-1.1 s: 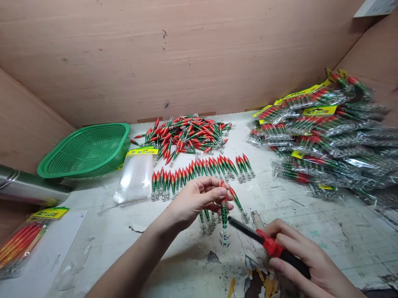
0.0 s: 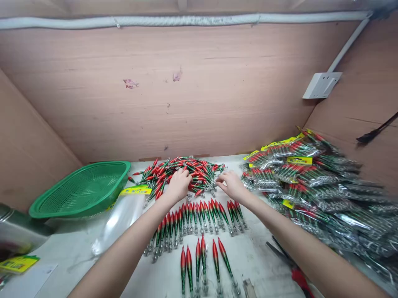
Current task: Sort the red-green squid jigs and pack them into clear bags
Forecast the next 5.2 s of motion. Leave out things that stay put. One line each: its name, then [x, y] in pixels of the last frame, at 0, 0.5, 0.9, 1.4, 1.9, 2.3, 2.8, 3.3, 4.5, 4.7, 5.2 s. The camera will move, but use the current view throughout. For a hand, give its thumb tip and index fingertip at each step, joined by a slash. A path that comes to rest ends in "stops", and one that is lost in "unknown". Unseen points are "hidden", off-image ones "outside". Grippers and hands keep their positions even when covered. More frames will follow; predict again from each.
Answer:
red-green squid jig: hidden hidden hidden [190, 198] [197, 223] [197, 230] [179, 276] stops
red-green squid jig: hidden hidden hidden [208, 194] [208, 224] [213, 227] [234, 258] stops
left hand: [186, 182]/[193, 184] [174, 162]/[175, 161] [179, 164]/[182, 161] [190, 189]/[194, 180] [194, 211]/[198, 195] [193, 219]/[197, 205] [174, 238]/[173, 233] [190, 180]/[185, 177] [166, 180]/[167, 179] [165, 179]/[166, 179] [151, 177]/[149, 180]
right hand: [217, 183]/[218, 184] [202, 173]/[205, 170] [204, 168]/[206, 167] [205, 186]/[209, 184] [208, 212]/[211, 210] [208, 216]/[215, 215] [224, 233]/[231, 237] [194, 178]/[195, 175] [199, 180]/[201, 178] [198, 177]/[199, 175] [208, 166]/[209, 167]

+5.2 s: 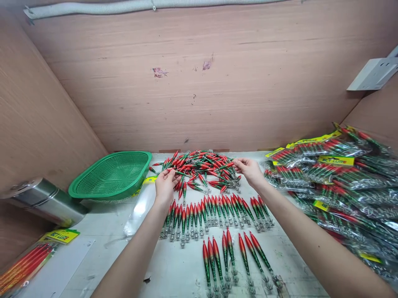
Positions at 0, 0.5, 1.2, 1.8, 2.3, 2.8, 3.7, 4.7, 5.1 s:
red-green squid jig: [179, 174] [194, 180] [201, 183] [218, 201] [198, 264] [185, 276] stops
red-green squid jig: [228, 166] [224, 167] [225, 180] [239, 205] [274, 244] [268, 260] stops
red-green squid jig: hidden hidden hidden hidden hidden hidden hidden [200, 146] [195, 155]
left hand: [175, 168]/[172, 170] [191, 174]/[187, 175] [199, 178]/[199, 171] [218, 191]/[223, 181] [211, 250]/[203, 242] [196, 205]/[197, 206] [197, 173]/[193, 172] [198, 154]/[203, 144] [191, 150]/[188, 144]
right hand: [231, 161]/[230, 162] [230, 161]/[230, 160] [228, 166]/[230, 172] [242, 183]/[241, 190] [257, 217]/[261, 221] [244, 206]/[246, 210] [203, 174]/[205, 173] [238, 171]/[240, 169] [239, 169]/[243, 169]

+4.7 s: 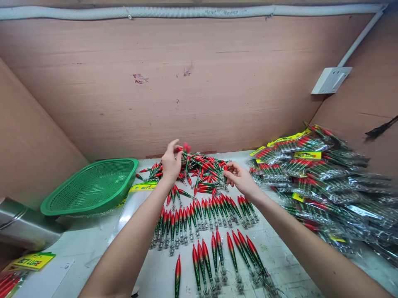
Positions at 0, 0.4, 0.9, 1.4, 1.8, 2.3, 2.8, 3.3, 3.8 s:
red-green squid jig: [185, 151] [180, 159] [192, 179] [203, 206] [207, 220] outside outside outside hidden
red-green squid jig: [225, 175] [227, 173] [238, 195] [231, 220] [228, 233] [212, 259] [193, 284] [188, 287] [187, 286]
red-green squid jig: hidden hidden hidden [249, 223] [251, 237] [235, 261] [218, 286] [221, 274] [244, 236]
left hand: [185, 158]/[189, 147] [177, 155]/[174, 149] [189, 176]/[184, 169] [199, 198]/[191, 188] [202, 211]/[195, 196] [176, 263]/[171, 256] [191, 251]/[193, 253] [191, 257]/[195, 251] [188, 253]/[190, 250]
right hand: [223, 172]/[226, 170] [223, 170]/[227, 169] [231, 182]/[232, 185] [228, 223]/[231, 225] [226, 236]/[234, 243] [196, 269]/[214, 271] [193, 254]/[199, 267] [214, 243]/[212, 246] [236, 232]/[232, 228]

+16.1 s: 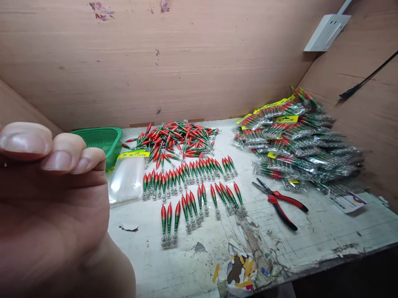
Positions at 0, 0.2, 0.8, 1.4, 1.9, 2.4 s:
black smartphone: hidden hidden hidden [367, 248] [344, 242] [338, 232]

